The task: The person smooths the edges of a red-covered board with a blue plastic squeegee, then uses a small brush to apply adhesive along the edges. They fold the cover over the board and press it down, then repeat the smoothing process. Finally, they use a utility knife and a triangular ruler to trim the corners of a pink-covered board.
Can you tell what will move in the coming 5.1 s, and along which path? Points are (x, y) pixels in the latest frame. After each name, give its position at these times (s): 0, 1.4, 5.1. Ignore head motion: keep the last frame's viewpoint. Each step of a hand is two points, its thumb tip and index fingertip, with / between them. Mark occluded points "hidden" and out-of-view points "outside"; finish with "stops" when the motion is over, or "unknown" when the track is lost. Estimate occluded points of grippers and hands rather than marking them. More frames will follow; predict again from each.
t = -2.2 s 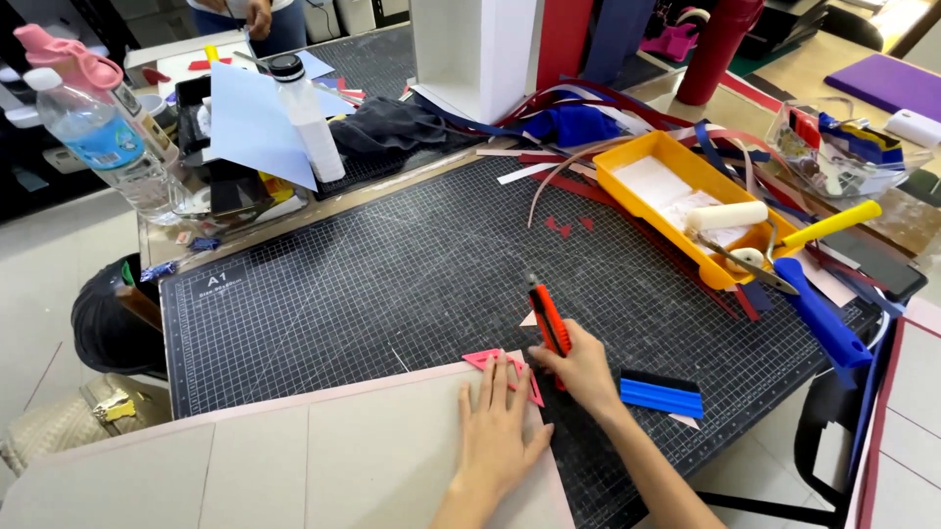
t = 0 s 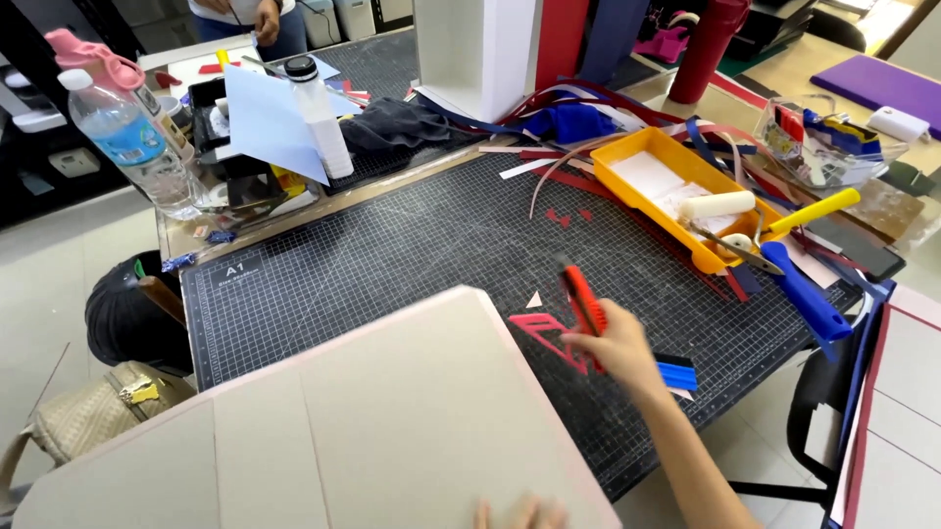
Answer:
large pink-covered board: (287, 456) (276, 433) (426, 434)
orange-red utility knife: (584, 306) (591, 457) (722, 302)
pink triangular ruler: (547, 336) (560, 418) hidden
left hand: (585, 528)/(570, 510) (561, 435)/(561, 394) unknown
right hand: (560, 343)/(576, 325) (591, 476)/(584, 426) (633, 462)/(617, 384)

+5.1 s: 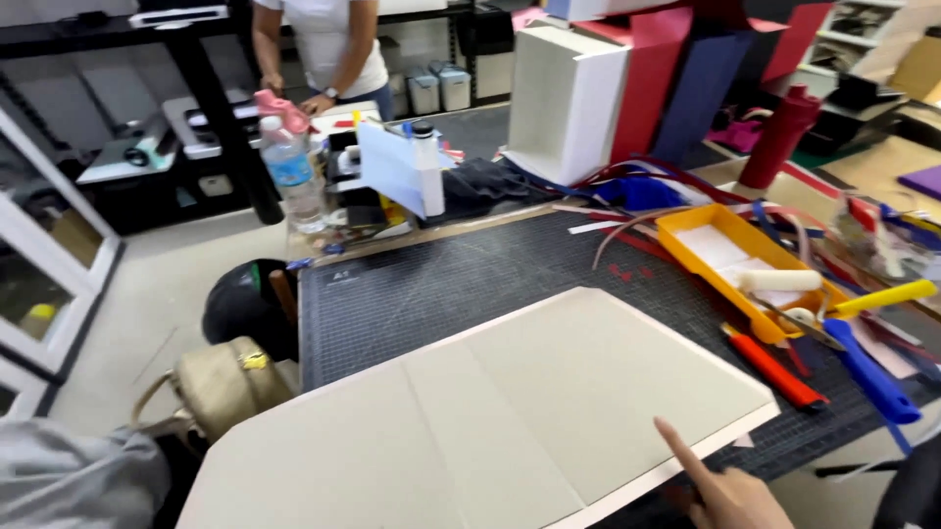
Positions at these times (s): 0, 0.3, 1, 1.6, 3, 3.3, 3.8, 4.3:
large pink-covered board: (478, 429) (495, 442) (467, 338) (495, 317) (553, 317) (560, 306) (556, 309) (559, 314)
blue plastic squeegee: hidden (733, 506) (773, 229) (768, 196) (715, 175) (796, 155) (787, 161) (770, 168)
right hand: (670, 502)/(660, 423) (736, 460)/(688, 416) (701, 262)/(720, 259) (763, 182)/(774, 145) (716, 183)/(717, 153) (788, 163)/(799, 132) (789, 157)/(790, 142) (783, 164)/(788, 151)

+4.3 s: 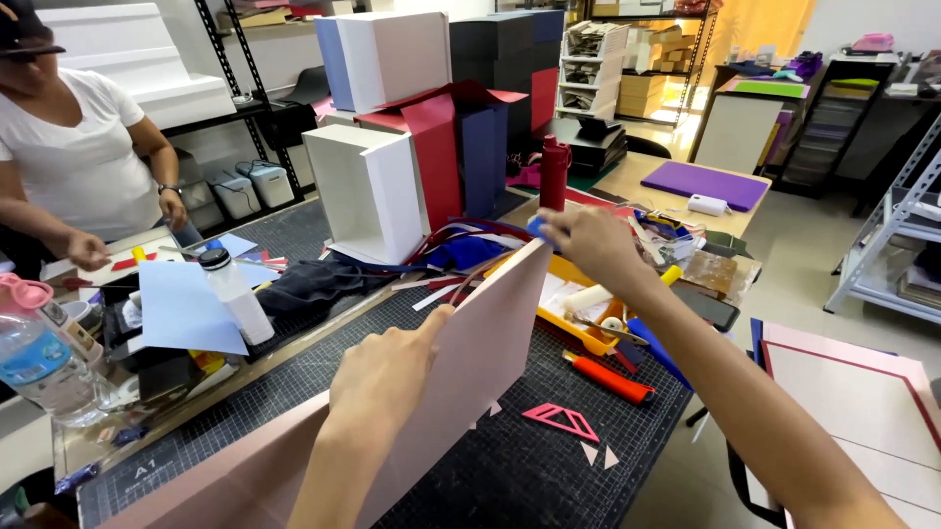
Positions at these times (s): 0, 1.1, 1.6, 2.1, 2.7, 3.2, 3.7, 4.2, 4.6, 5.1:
large pink-covered board: (407, 431) (412, 422) (373, 439) (362, 438) (296, 493) (284, 499) (265, 527) outside outside outside
blue plastic squeegee: (540, 228) (577, 239) (423, 299) (448, 285) (399, 320) (394, 322) (383, 338) (129, 496) (102, 494) (148, 451)
left hand: (425, 352)/(443, 316) (426, 349)/(444, 312) (385, 354)/(395, 282) (384, 378)/(359, 291) (296, 448)/(252, 371) (291, 452)/(241, 369) outside/(155, 427) outside/(104, 488) outside/(89, 495) outside
right hand: (545, 226)/(546, 212) (558, 216)/(537, 206) (432, 288)/(423, 270) (462, 276)/(445, 270) (407, 311)/(395, 297) (398, 315)/(387, 303) (385, 330)/(373, 314) (193, 462)/(170, 431) (169, 502)/(138, 446) (140, 444)/(158, 397)

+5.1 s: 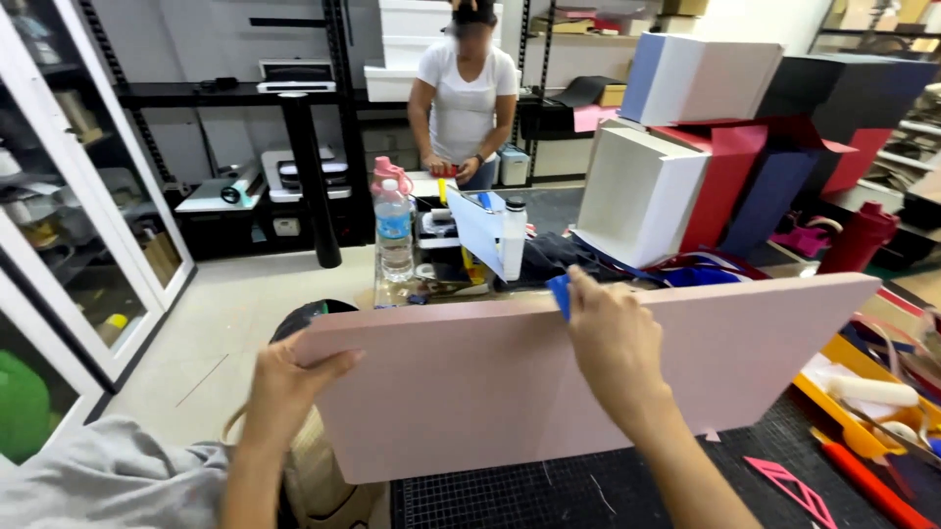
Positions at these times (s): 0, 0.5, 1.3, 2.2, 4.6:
large pink-covered board: (581, 382) (590, 376) (593, 381) (581, 382) (691, 392)
blue plastic squeegee: (562, 295) (341, 294) hidden (347, 331) (804, 363)
left hand: (357, 359)/(350, 333) (351, 360)/(347, 360) (351, 364)/(345, 373) (356, 363)/(348, 358) (730, 396)/(742, 375)
right hand: (574, 287)/(570, 267) (359, 311)/(360, 304) (310, 317)/(309, 317) (348, 332)/(350, 290) (823, 337)/(789, 318)

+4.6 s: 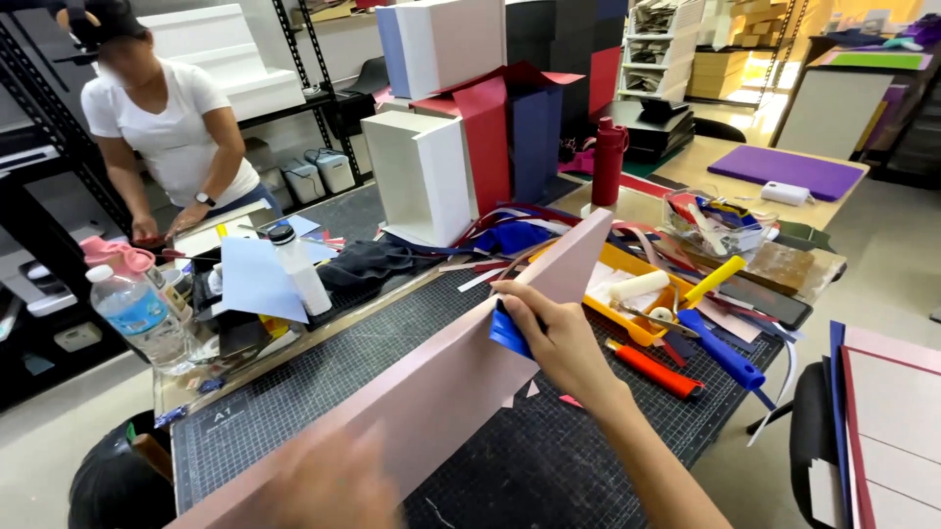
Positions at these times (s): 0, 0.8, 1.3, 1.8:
large pink-covered board: (419, 408) (446, 374) (447, 367) (457, 365)
blue plastic squeegee: (510, 329) (584, 203) (607, 184) (614, 184)
left hand: (416, 419)/(424, 389) (472, 310)/(497, 270) (471, 315)/(495, 274) (476, 313)/(497, 278)
right hand: (510, 301)/(492, 287) (572, 202)/(575, 186) (605, 187)/(605, 160) (610, 184)/(610, 167)

